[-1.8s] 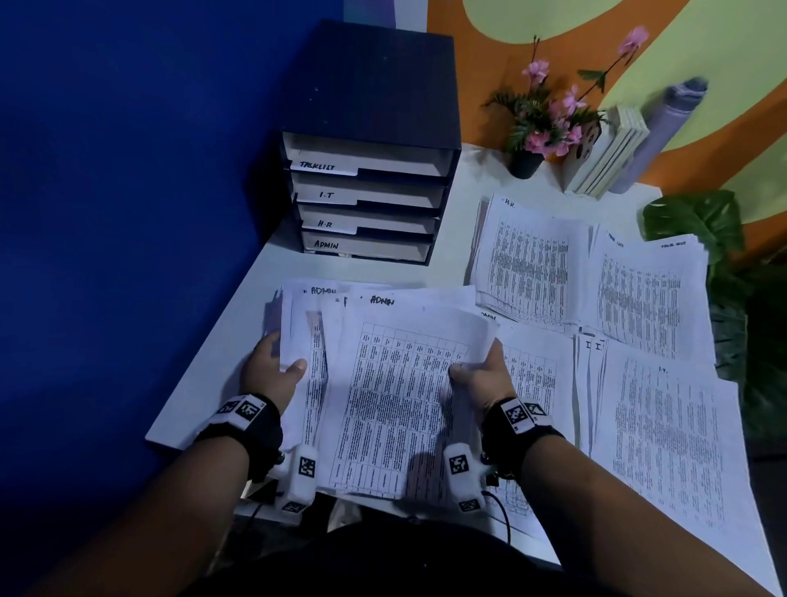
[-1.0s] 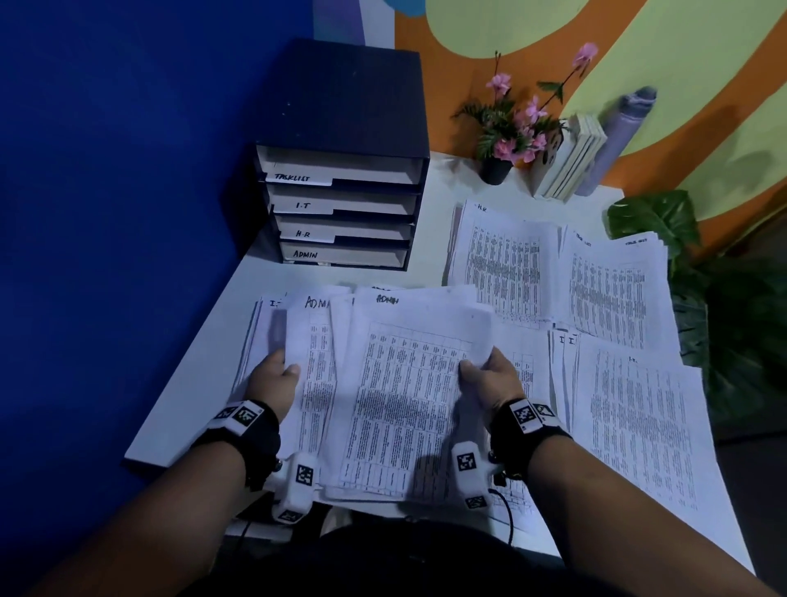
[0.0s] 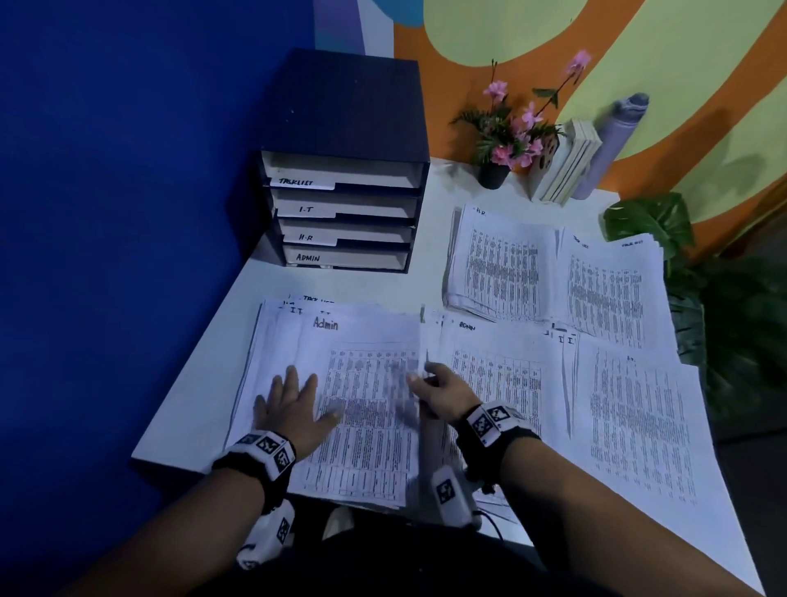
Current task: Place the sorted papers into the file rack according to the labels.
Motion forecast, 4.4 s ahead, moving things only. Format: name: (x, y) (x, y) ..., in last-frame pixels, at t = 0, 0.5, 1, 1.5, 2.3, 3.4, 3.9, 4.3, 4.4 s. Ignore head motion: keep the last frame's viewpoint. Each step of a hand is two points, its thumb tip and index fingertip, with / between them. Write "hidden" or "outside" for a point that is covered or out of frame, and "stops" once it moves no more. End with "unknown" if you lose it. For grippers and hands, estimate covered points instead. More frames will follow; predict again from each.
Admin table sheets: (359, 406) (379, 392) (399, 385) (401, 400) (530, 416) stops
I.T. sheets with faint print: hidden hidden (298, 348) (306, 346) (375, 337) (449, 333) (468, 348) (549, 380) (573, 394)
left hand: (340, 407)/(313, 374) (312, 374)/(309, 369) (298, 380)/(295, 374) (305, 368)/(296, 366) (329, 333)/(320, 337) (401, 323)/(406, 324) (433, 357)/(423, 331) (487, 380)/(478, 339) (492, 392)/(483, 352)
right hand: (405, 373)/(420, 371) (436, 375)/(434, 366) (459, 370)/(455, 370) (458, 364)/(459, 378) (470, 342)/(465, 344) (506, 372)/(514, 327) (513, 355)/(521, 327) (614, 374)/(617, 353) (638, 388)/(640, 372)

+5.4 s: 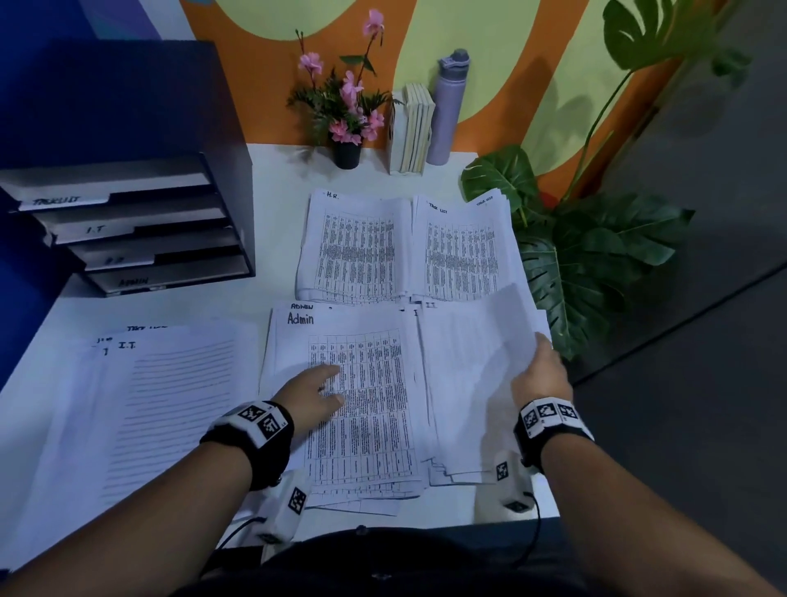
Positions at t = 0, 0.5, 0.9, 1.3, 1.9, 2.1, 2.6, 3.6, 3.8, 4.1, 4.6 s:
lined I.T. sheets: (166, 418) (166, 418) (172, 438) (152, 441) (180, 416) (195, 409) (213, 401) (454, 368) (483, 380) (493, 374) (493, 374)
ADMIN table sheets: hidden hidden hidden hidden hidden hidden hidden (155, 427) (155, 427) (155, 427) (199, 445)
left hand: (343, 395)/(341, 363) (210, 401)/(174, 372) (176, 479)/(114, 423) (116, 451)/(75, 431) (124, 413)/(122, 422) (112, 415)/(116, 400) (94, 421)/(77, 382) (179, 398)/(145, 367) (178, 406)/(128, 384) (188, 425)/(136, 401) (170, 441)/(143, 407)
right hand: (526, 375)/(536, 338) (340, 372)/(335, 365) (231, 405)/(249, 401) (207, 408)/(213, 380) (244, 372)/(239, 366) (263, 363)/(269, 371) (278, 361)/(283, 373) (501, 353)/(505, 339) (524, 361)/(536, 335) (397, 345)/(399, 326) (251, 400)/(262, 401)

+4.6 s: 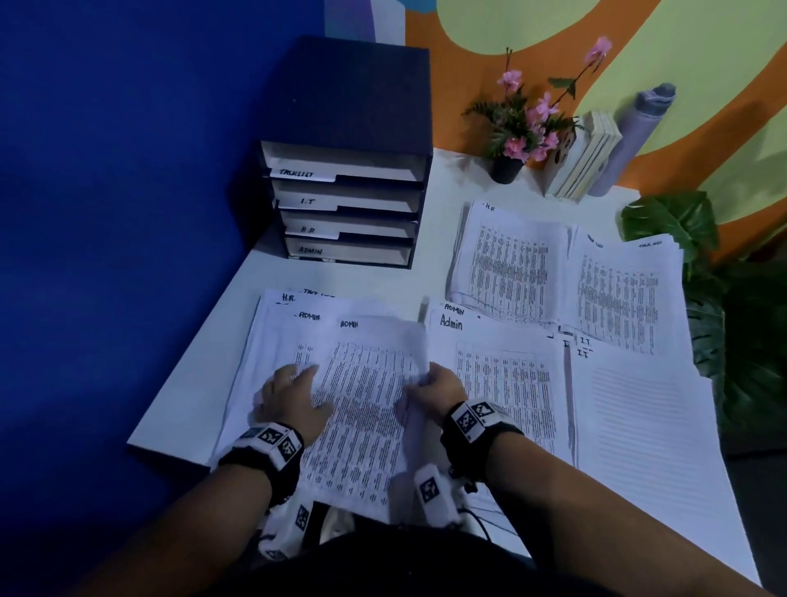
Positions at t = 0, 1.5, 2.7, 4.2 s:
ADMIN table sheets: (363, 412) (371, 398) (360, 397) (590, 427)
left hand: (334, 400)/(312, 364) (270, 365)/(269, 354) (283, 353)/(275, 360) (252, 340)/(250, 300)
right hand: (404, 384)/(414, 389) (421, 376)/(430, 377) (429, 369)/(427, 360) (392, 345)/(411, 326)

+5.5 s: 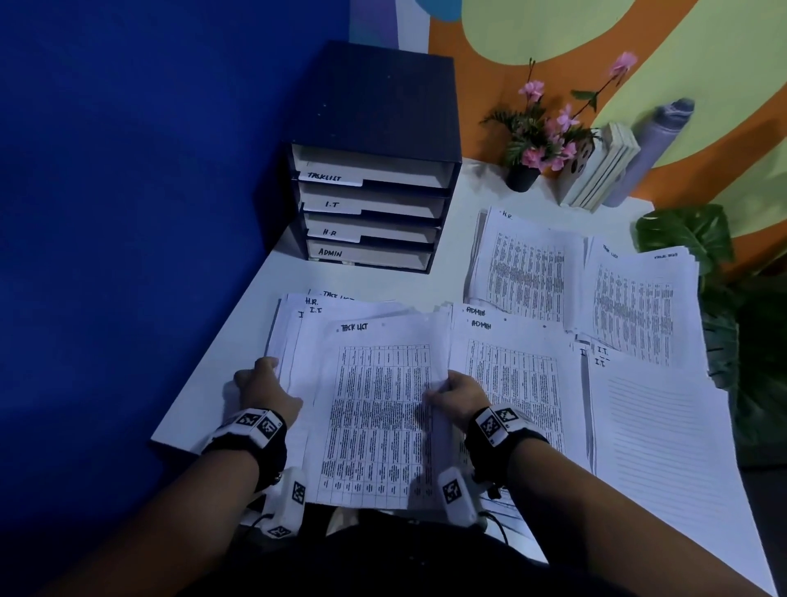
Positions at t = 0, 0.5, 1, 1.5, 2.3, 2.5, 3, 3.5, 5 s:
TASK LIST table sheet: (375, 412) (417, 341) (513, 324) (639, 288) (638, 303) stops
I.T. sheets with faint print: (307, 345) (338, 303) (420, 323) (488, 346) (556, 382) (635, 421) (665, 427) stops
I.T. text sheets: hidden hidden (384, 376) (384, 376) (384, 376) (384, 376) (384, 376) (367, 406) (399, 404)
left hand: (295, 400)/(271, 365) (319, 319)/(322, 320) (393, 323)/(389, 322) (438, 335)/(435, 333) (483, 364)/(483, 336) (453, 359)/(442, 326) (367, 389)/(336, 358) (327, 399)/(307, 358) (327, 393)/(287, 350)
right hand: (421, 394)/(432, 396) (476, 334)/(487, 324) (580, 362)/(578, 355) (702, 342)/(692, 335) (635, 384)/(636, 361) (705, 419)/(711, 402) (516, 368)/(513, 357) (409, 389)/(422, 391) (464, 389)/(465, 388)

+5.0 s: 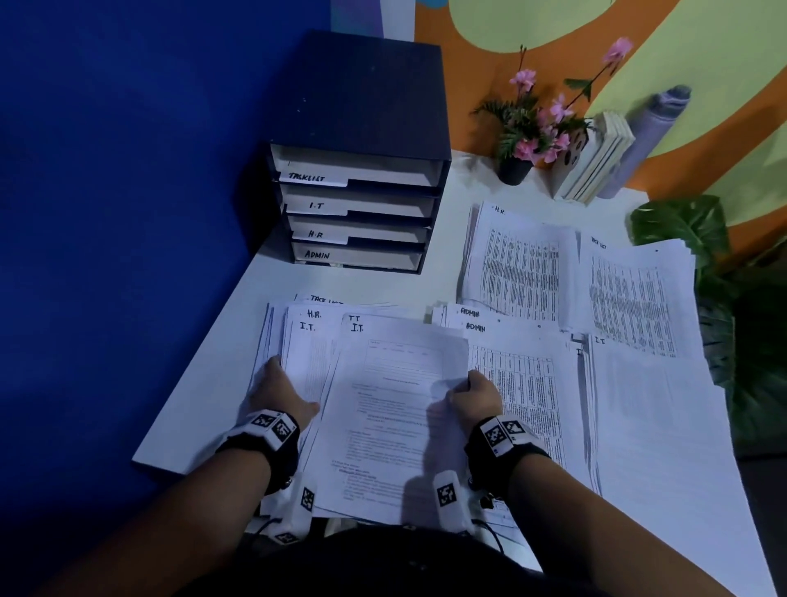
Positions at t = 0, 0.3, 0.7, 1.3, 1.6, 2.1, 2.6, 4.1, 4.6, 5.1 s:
I.T. text sheets: (391, 418) (401, 397) (429, 395) (537, 399) (644, 439) (683, 427) stops
H.R. table sheets: (307, 351) (313, 333) (346, 299) (440, 350) (487, 365) (519, 382) (515, 400) (513, 296) (529, 270) (524, 273)
TASK LIST table sheet: hidden hidden (305, 365) (305, 365) (305, 365) (305, 365) (305, 365) (305, 365) (305, 365) (358, 400)
left hand: (317, 404)/(274, 360) (299, 369)/(296, 358) (355, 343)/(341, 343) (417, 340)/(409, 341) (437, 342)/(425, 345) (463, 343)/(455, 354) (450, 349)/(442, 356) (413, 371)/(403, 339) (352, 398)/(324, 363) (356, 427)/(332, 386)
right hand: (459, 394)/(459, 394) (465, 376)/(467, 380) (485, 361)/(493, 369) (612, 377)/(603, 375) (723, 420)/(715, 408) (582, 380)/(596, 391) (584, 394)/(593, 399) (571, 337)/(561, 314) (562, 304)/(570, 283) (409, 389)/(423, 393)

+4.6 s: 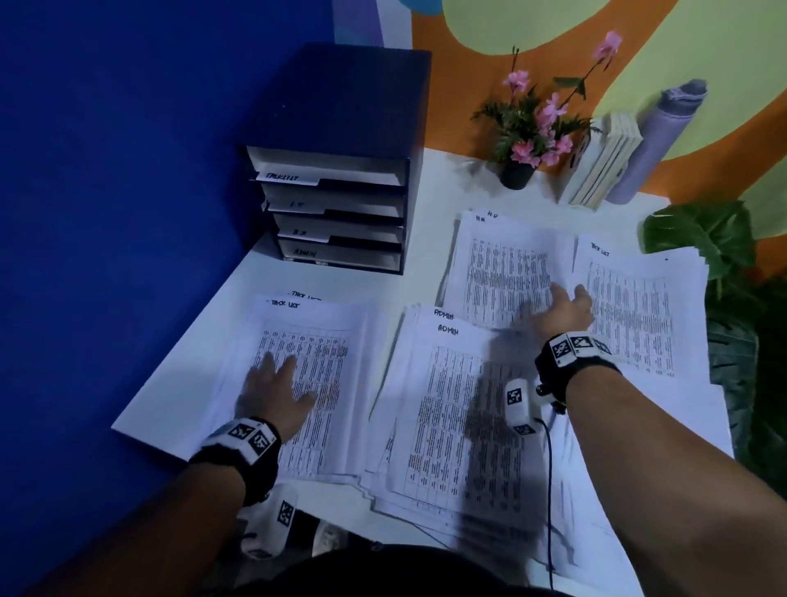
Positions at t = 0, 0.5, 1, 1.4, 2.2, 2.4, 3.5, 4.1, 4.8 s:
TASK LIST table sheet: (301, 384) (309, 392) (308, 377) (324, 383) (322, 381) (338, 399) (352, 391) (448, 368) (617, 291)
mixed I.T. and task list sheets: hidden hidden (260, 344) (268, 363) (271, 330) (283, 353) (288, 362) (329, 346) (424, 369)
left hand: (312, 389)/(290, 354) (312, 417)/(298, 377) (269, 372)/(267, 368) (250, 375)/(256, 369) (281, 356)/(276, 362) (270, 362)/(264, 344) (301, 391)/(288, 376) (276, 337)/(271, 329) (357, 359)/(353, 348)
right hand: (537, 309)/(550, 288) (365, 384)/(381, 390) (403, 385)/(403, 384) (411, 383)/(406, 390) (408, 382)/(407, 377) (435, 385)/(433, 389) (435, 399)/(437, 401) (527, 384)/(530, 382) (669, 328)/(668, 305)

